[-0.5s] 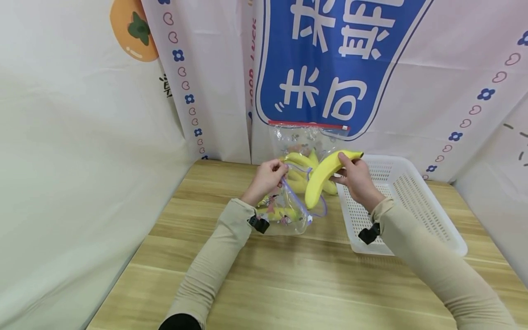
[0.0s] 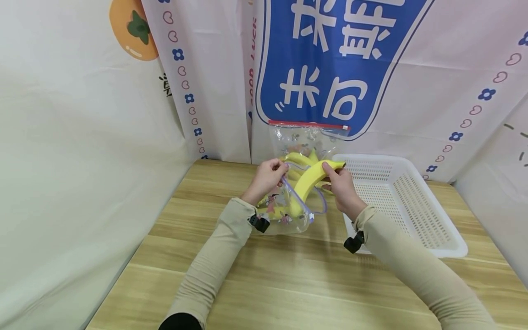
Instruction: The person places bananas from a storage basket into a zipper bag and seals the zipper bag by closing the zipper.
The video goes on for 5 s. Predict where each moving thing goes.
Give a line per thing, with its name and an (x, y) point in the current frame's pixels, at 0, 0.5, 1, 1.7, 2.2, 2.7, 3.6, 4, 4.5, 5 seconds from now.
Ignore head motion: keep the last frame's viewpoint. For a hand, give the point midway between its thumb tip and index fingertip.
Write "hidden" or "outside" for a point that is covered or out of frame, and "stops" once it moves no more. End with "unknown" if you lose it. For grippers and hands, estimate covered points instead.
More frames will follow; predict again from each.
yellow banana: (309, 181) (300, 193) (292, 201) hidden hidden hidden hidden hidden hidden hidden
cartoon-printed bag with purple zipper: (289, 204) (287, 204) (284, 204) (283, 205) (281, 208) (280, 210) (287, 204) (292, 201) stops
left hand: (281, 169) (282, 167) (282, 165) (282, 167) (275, 174) (272, 175) (255, 156) (259, 159) (252, 169) (254, 162)
right hand: (315, 165) (303, 186) (291, 195) (292, 213) (293, 222) (292, 221) (324, 190) (330, 166) (337, 160) (329, 164)

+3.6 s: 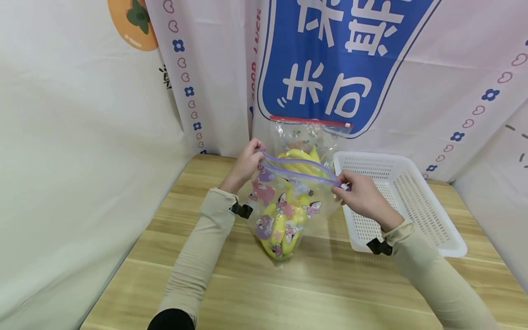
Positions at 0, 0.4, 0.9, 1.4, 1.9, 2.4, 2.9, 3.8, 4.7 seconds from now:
cartoon-printed bag with purple zipper: (289, 202) (294, 199) (301, 197) (297, 199) (303, 202) (304, 205) (306, 206) stops
left hand: (257, 152) (262, 156) (255, 166) (256, 159) (314, 160) (319, 167) (325, 168) (313, 170) (296, 168)
right hand: (327, 189) (333, 165) (340, 159) (332, 162) (326, 168) (328, 167) (328, 169) (332, 169) (338, 168)

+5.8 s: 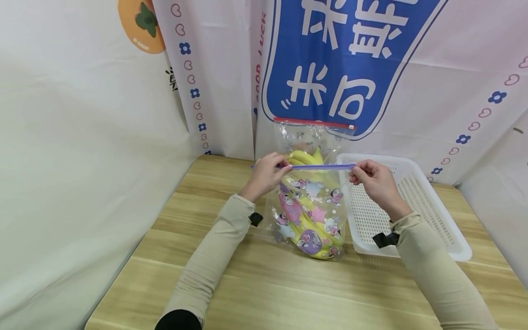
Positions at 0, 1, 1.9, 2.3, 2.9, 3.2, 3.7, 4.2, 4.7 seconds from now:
cartoon-printed bag with purple zipper: (308, 210) (307, 210) (307, 210) (307, 210) (306, 210) (304, 209) (286, 203) (269, 195) (269, 194)
left hand: (283, 168) (270, 167) (260, 167) (258, 166) (252, 164) (249, 164) (236, 156) (228, 146) (230, 148)
right hand: (345, 170) (348, 170) (348, 170) (349, 170) (350, 169) (345, 170) (325, 167) (307, 167) (306, 161)

